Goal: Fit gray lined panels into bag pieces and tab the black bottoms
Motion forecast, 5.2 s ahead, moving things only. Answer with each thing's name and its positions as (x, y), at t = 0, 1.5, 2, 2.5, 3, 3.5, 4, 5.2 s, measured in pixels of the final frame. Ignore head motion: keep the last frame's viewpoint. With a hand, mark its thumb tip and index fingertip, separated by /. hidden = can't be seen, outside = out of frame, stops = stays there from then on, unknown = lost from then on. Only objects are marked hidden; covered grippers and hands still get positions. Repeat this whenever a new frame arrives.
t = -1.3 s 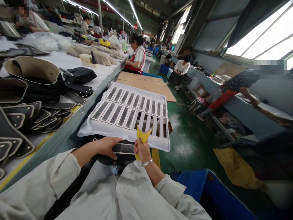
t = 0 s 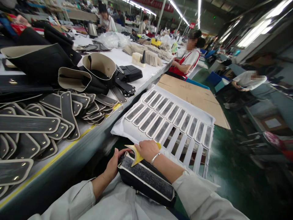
yellow plastic scraper tool: (140, 154) (147, 159) (166, 199) (128, 198) (121, 190) (114, 184) (112, 181) (125, 186)
black bag body with gray lined base: (147, 180) (146, 178) (140, 177) (146, 176) (143, 178) (141, 174) (144, 173) (146, 178)
left hand: (117, 149)/(129, 151) (129, 152)/(133, 151) (119, 179)/(129, 152) (124, 165)/(129, 155) (118, 169)/(129, 151) (111, 151)/(126, 150) (114, 149)/(126, 151) (120, 152)/(129, 154)
right hand: (135, 144)/(141, 148) (141, 146)/(148, 153) (161, 193)/(161, 192) (128, 187)/(127, 192) (124, 179)/(117, 185) (118, 171)/(113, 177) (116, 171)/(113, 175) (130, 175)/(123, 180)

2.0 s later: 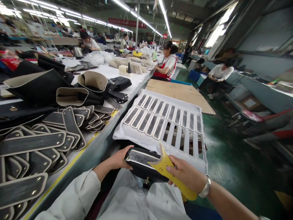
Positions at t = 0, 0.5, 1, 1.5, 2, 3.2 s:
yellow plastic scraper tool: (170, 171) (141, 185) (134, 180) (126, 176) (124, 172) (136, 174)
left hand: (130, 171)/(134, 148) (132, 161)/(134, 151) (127, 164)/(134, 147) (118, 149)/(131, 146) (120, 147)/(131, 148) (126, 149)/(134, 150)
right hand: (166, 168)/(166, 168) (139, 176)/(139, 180) (134, 171)/(129, 177) (128, 165)/(124, 171) (126, 162)/(124, 169) (139, 163)/(133, 171)

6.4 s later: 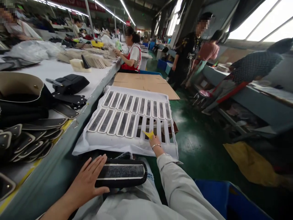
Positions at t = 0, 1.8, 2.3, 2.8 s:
yellow plastic scraper tool: (149, 134) hidden hidden (135, 147)
black bag body with gray lined base: (118, 173) (80, 174) stops
black oval bottom panel with tabs: hidden outside hidden (78, 201)
left hand: (106, 187)/(105, 159) outside unknown

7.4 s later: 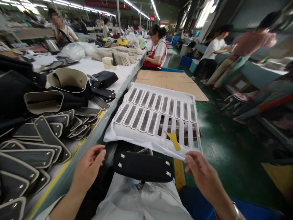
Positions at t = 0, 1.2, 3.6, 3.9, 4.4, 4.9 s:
black bag body with gray lined base: (143, 176) (143, 176) (143, 176) (143, 176) (143, 176) (142, 170)
left hand: (105, 154)/(105, 153) (116, 158)/(112, 166) unknown
right hand: (189, 161)/(187, 161) (166, 165)/(173, 173) (171, 167)/(176, 178) (171, 167)/(177, 179) (171, 167)/(176, 177) (132, 167)/(133, 151)

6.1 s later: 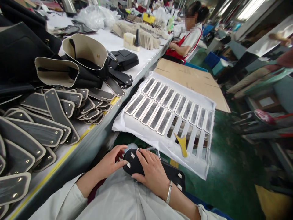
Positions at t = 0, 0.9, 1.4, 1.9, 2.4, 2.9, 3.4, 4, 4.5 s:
black bag body with gray lined base: (153, 174) (144, 176) (151, 173) (152, 173) (151, 175) (151, 175) (147, 172) (148, 174) (146, 176)
black oval bottom panel with tabs: (153, 171) (148, 168) (154, 171) (154, 170) (153, 170) (155, 172) (154, 173) (158, 175) (157, 176)
left hand: (126, 161)/(128, 149) (130, 173)/(136, 160) (130, 174)/(137, 148) (131, 165)/(133, 149) (130, 162)/(132, 149) (132, 154)/(134, 149) (161, 190)/(169, 167) (173, 190)/(185, 176) (173, 196)/(184, 178)
right hand: (133, 176)/(136, 152) (155, 184)/(157, 161) (139, 177)/(142, 155) (135, 178)/(142, 156) (134, 162)/(140, 155) (138, 159)/(142, 154) (191, 186)/(187, 176) (192, 184)/(186, 177) (188, 188)/(183, 174)

